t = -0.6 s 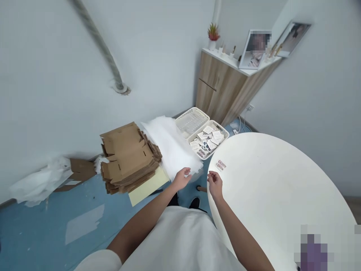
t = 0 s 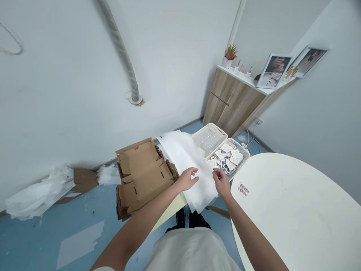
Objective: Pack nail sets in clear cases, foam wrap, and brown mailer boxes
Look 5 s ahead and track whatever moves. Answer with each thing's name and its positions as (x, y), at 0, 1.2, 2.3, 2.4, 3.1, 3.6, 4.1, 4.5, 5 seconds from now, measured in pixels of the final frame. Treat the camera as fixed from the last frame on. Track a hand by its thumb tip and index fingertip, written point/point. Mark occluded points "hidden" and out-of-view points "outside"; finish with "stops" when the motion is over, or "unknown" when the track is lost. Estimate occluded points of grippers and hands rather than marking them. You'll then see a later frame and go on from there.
clear plastic case: hidden (203, 147) (231, 205) (243, 217) outside outside outside outside outside
left hand: (199, 178)/(199, 172) (204, 151)/(202, 144) (228, 198)/(225, 196) (241, 210)/(237, 207) outside outside outside outside outside
right hand: (214, 173)/(213, 170) (208, 150)/(207, 149) (247, 217)/(242, 209) (256, 231)/(253, 222) outside outside outside outside outside

